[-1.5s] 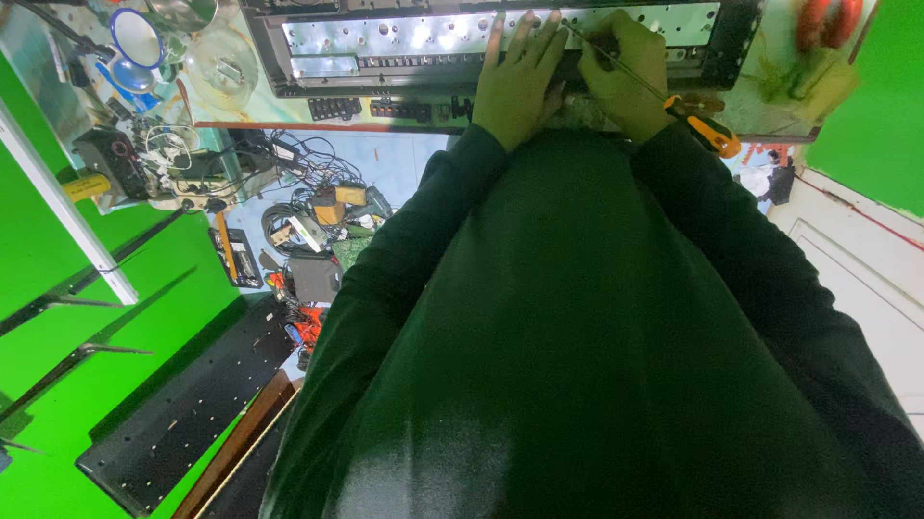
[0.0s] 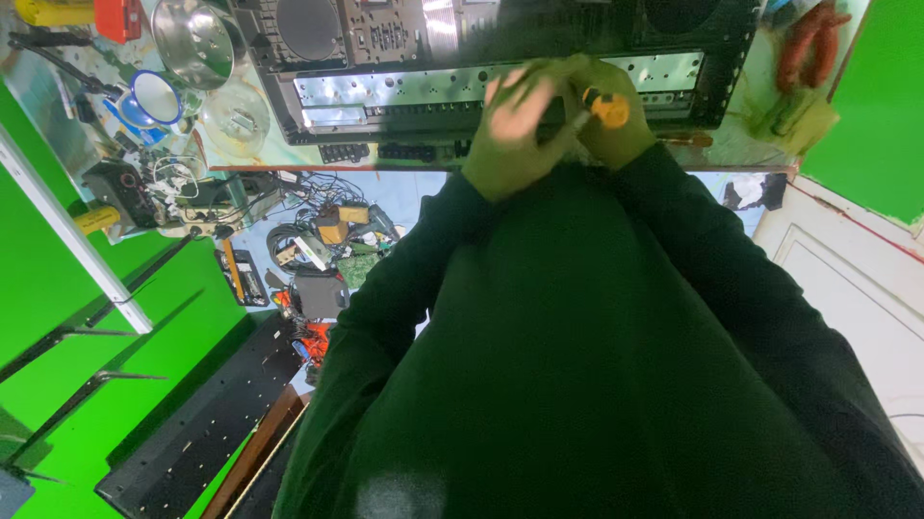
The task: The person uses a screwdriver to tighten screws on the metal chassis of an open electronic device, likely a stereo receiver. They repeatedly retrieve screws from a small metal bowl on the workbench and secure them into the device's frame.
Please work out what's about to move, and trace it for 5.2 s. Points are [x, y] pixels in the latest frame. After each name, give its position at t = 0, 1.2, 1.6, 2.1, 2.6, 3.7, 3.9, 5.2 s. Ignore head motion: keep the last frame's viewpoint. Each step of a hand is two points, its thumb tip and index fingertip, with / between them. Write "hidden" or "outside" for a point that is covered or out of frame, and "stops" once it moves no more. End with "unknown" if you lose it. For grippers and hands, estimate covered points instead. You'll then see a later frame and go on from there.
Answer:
orange and black screwdriver: [603, 107] [566, 149] [570, 147] [575, 145] [581, 142] [579, 114] [584, 107] [578, 103]
left hand: [569, 114]/[563, 68] [573, 145]/[574, 126] [565, 133]/[567, 136] [563, 140]/[562, 140] [576, 134]/[583, 115] [569, 119]/[568, 90] [571, 114]/[575, 82] [568, 106]/[571, 87]
right hand: [562, 92]/[560, 83] [603, 171]/[607, 148] [597, 182]/[581, 155] [592, 191]/[575, 157] [593, 158]/[578, 121] [591, 142]/[579, 117] [587, 139]/[587, 112] [607, 136]/[587, 108]

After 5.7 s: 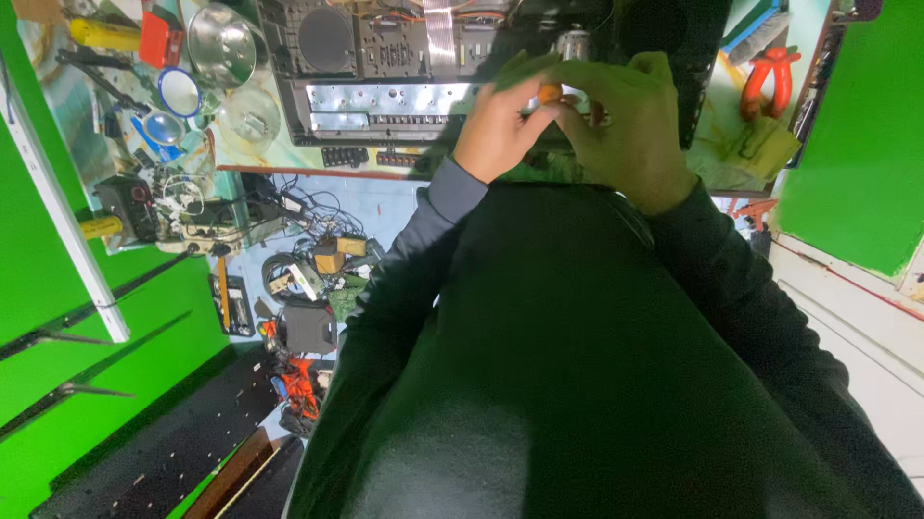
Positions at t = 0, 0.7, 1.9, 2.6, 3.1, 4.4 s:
orange and black screwdriver: [549, 92] [551, 106] [446, 196] [275, 374] [223, 393] outside
left hand: [556, 110]/[551, 81] [550, 115]/[556, 100] [472, 196]/[462, 197] [287, 366]/[290, 374] [225, 380]/[237, 391] outside
right hand: [556, 106]/[555, 86] [563, 116]/[552, 91] [543, 161]/[544, 156] [294, 349]/[294, 341] [204, 365]/[198, 361] [13, 161]/[22, 155]

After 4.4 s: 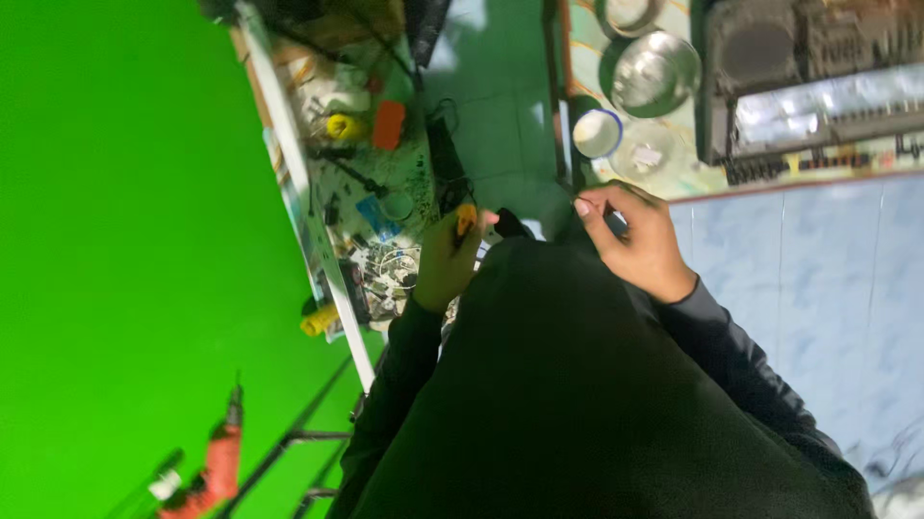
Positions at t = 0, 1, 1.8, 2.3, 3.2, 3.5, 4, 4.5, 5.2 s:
orange and black screwdriver: [463, 222] [604, 29] outside [657, 22] [665, 21] [669, 14] [658, 31] [660, 31] [639, 37]
left hand: [488, 215]/[489, 227] [619, 46]/[608, 62] outside/[659, 15] [642, 13]/[670, 31] [658, 22]/[656, 24] [661, 23]/[654, 13] [649, 29]/[654, 31] [653, 26]/[663, 27] [668, 21]/[652, 45]
right hand: [581, 207]/[584, 199] [677, 128]/[680, 131] [674, 87]/[682, 92] [656, 75]/[686, 79] [657, 90]/[659, 99] [651, 91]/[654, 96] [638, 93]/[637, 96] [635, 94]/[634, 100] [675, 87]/[668, 88]

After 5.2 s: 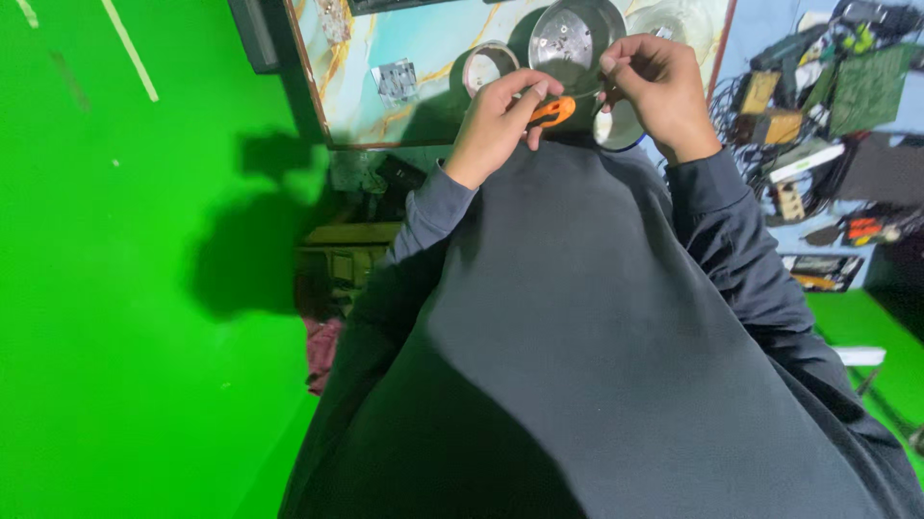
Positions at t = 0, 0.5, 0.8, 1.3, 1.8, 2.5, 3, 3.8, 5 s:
orange and black screwdriver: [547, 112] [630, 180] [670, 191] [843, 148] outside hidden hidden hidden hidden
small metal screw: [602, 75] [640, 118] [653, 152] hidden hidden hidden hidden hidden hidden
left hand: [539, 85]/[555, 92] [614, 153]/[609, 138] [651, 165]/[641, 150] [785, 121]/[773, 120] outside outside unknown
right hand: [608, 62]/[604, 67] [644, 108]/[639, 111] [664, 150]/[651, 145] [864, 170]/[843, 139] outside outside unknown

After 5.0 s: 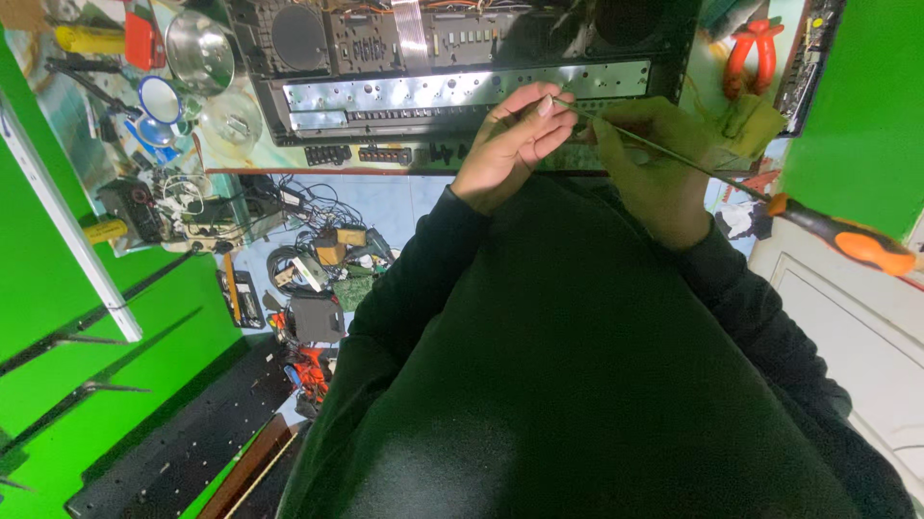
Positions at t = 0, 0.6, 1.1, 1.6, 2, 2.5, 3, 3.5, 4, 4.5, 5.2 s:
orange and black screwdriver: [791, 211] [800, 181] [792, 175] [781, 167] [771, 154] [660, 139] [640, 147] [628, 145] [606, 118] [573, 122] [544, 117]
small metal screw: [554, 99] [563, 94] [559, 93] [562, 96] [574, 82] [534, 84] [529, 80] [528, 78] hidden hidden hidden
left hand: [542, 106]/[556, 91] [550, 102]/[563, 86] [546, 95]/[562, 85] [546, 101]/[562, 80] [516, 126]/[517, 105] [531, 136]/[528, 86] [530, 131]/[530, 87] [528, 129]/[527, 87] [524, 128]/[526, 92] [514, 125]/[518, 85] [537, 120]/[552, 72]
right hand: [602, 130]/[610, 120] [610, 118]/[613, 106] [606, 118]/[609, 104] [599, 118]/[604, 106] [606, 100]/[612, 95] [555, 100]/[557, 98] [545, 97]/[551, 88] [545, 96]/[550, 89] [543, 95]/[546, 89] [537, 98]/[540, 85] [578, 79]/[579, 70]

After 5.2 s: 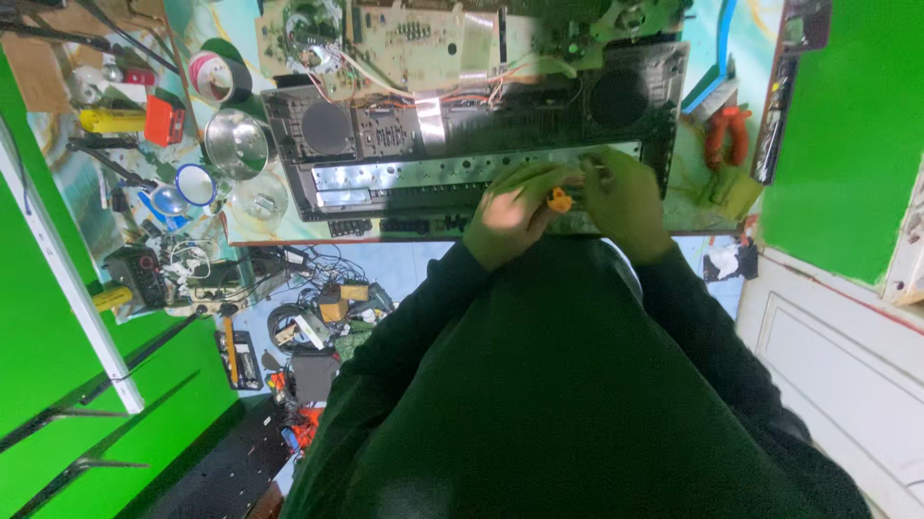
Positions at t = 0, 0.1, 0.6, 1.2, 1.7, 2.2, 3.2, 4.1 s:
orange and black screwdriver: [559, 200] [560, 192] [559, 194] [562, 194] [555, 193] [557, 201] [556, 186] [561, 182]
left hand: [555, 205]/[569, 170] [548, 203]/[563, 168] [559, 196]/[562, 179] [557, 193]/[562, 170] [551, 193]/[546, 163] [547, 197]/[544, 175] [558, 191]/[552, 166] [550, 189]/[554, 165]
right hand: [585, 167]/[585, 158] [613, 181]/[607, 156] [585, 211]/[557, 182] [553, 200]/[550, 180] [560, 211]/[559, 192] [550, 224]/[551, 202] [557, 201]/[557, 179] [560, 198]/[556, 177]

